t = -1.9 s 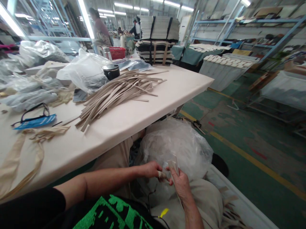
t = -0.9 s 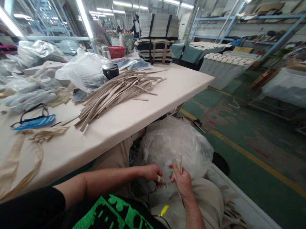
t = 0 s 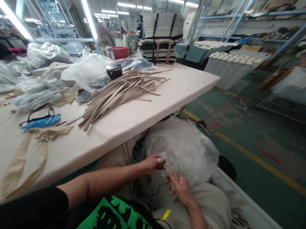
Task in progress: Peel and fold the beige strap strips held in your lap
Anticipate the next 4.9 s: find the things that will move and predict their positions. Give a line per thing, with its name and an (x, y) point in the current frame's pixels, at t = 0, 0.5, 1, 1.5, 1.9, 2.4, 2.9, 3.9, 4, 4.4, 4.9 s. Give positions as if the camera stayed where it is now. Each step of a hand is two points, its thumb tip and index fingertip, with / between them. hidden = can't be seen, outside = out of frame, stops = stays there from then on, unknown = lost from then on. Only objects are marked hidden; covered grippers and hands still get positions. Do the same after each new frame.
bundle of beige strap strips: (173, 175) (178, 176) (175, 176) (175, 176) (174, 178) (176, 177) (182, 177) (175, 176) (174, 176) (173, 179) (169, 180)
small white scrap: (163, 158) (163, 160) (162, 160) (163, 161) (164, 162) (163, 160) (161, 154) (162, 159) (162, 159) (158, 158) (146, 159)
left hand: (167, 159)/(166, 163) (168, 162)/(167, 166) (168, 163)/(167, 166) (169, 165)/(168, 167) (170, 169)/(168, 171) (169, 161)/(168, 170) (166, 154)/(164, 162) (168, 161)/(168, 167) (168, 161)/(168, 167) (163, 161)/(162, 167) (149, 158)/(149, 167)
right hand: (170, 173)/(166, 176) (174, 170)/(170, 173) (171, 171)/(167, 175) (171, 171)/(167, 175) (170, 171)/(166, 175) (173, 174)/(170, 181) (178, 174)/(174, 179) (172, 174)/(169, 180) (172, 174)/(169, 180) (170, 178)/(166, 185) unknown

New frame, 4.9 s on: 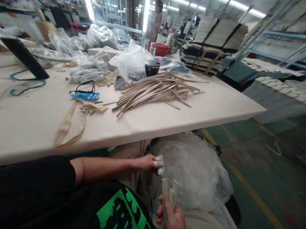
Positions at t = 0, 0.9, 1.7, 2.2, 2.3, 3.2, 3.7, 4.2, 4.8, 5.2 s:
bundle of beige strap strips: (175, 194) (168, 192) (176, 187) (179, 189) (181, 192) (179, 190) stops
long beige strap: (171, 188) (163, 184) (172, 183) (172, 181) (173, 179) (171, 177) (172, 179) (172, 180) (171, 180) (173, 182)
small white scrap: (160, 165) (162, 165) (170, 175) (169, 169) (167, 160) (169, 160) (169, 162) (169, 166) (169, 165) (170, 174)
left hand: (164, 166)/(160, 173) (167, 169)/(162, 174) (176, 176)/(170, 179) (175, 170)/(170, 174) (174, 164)/(170, 169) (175, 166)/(170, 169) (175, 164)/(171, 168) (176, 170)/(171, 174) (175, 169)/(171, 173) (177, 180)/(172, 183)

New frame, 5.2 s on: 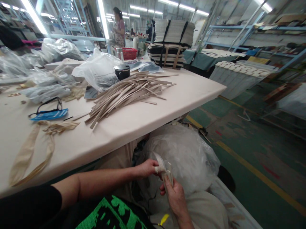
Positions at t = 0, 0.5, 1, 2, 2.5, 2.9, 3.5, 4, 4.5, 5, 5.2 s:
bundle of beige strap strips: (171, 181) (171, 180) (171, 178) hidden hidden (188, 179) (166, 180) (184, 182) (189, 183) (201, 187) (197, 187)
long beige strap: (164, 174) (164, 174) (166, 176) (159, 179) (157, 199) (158, 191) (159, 175) (149, 194) (146, 206) (149, 213) (148, 212)
small white scrap: (160, 168) (160, 167) (161, 170) (158, 158) (160, 175) (160, 172) (159, 166) (159, 176) (158, 181) (157, 185) (155, 189)
left hand: (166, 171)/(164, 176) (165, 170)/(164, 174) (166, 173)/(164, 176) (161, 157)/(164, 157) (162, 178)/(165, 182) (156, 191)/(164, 191) (164, 168)/(163, 171) (161, 179)/(162, 180) (161, 185)/(161, 183) (158, 190)/(157, 187) (157, 194)/(159, 190)

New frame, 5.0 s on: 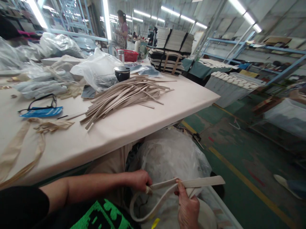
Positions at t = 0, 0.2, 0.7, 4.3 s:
bundle of beige strap strips: (192, 193) (189, 193) (161, 181) hidden
long beige strap: (140, 219) (139, 219) (148, 207) (155, 180)
small white scrap: (149, 190) (147, 194) (151, 166) (149, 176)
left hand: (150, 195)/(150, 192) (150, 200)/(152, 195) (156, 164)/(159, 170) (155, 178)/(151, 183)
right hand: (179, 182)/(179, 181) (175, 182)/(175, 181) (155, 181)/(153, 186) unknown

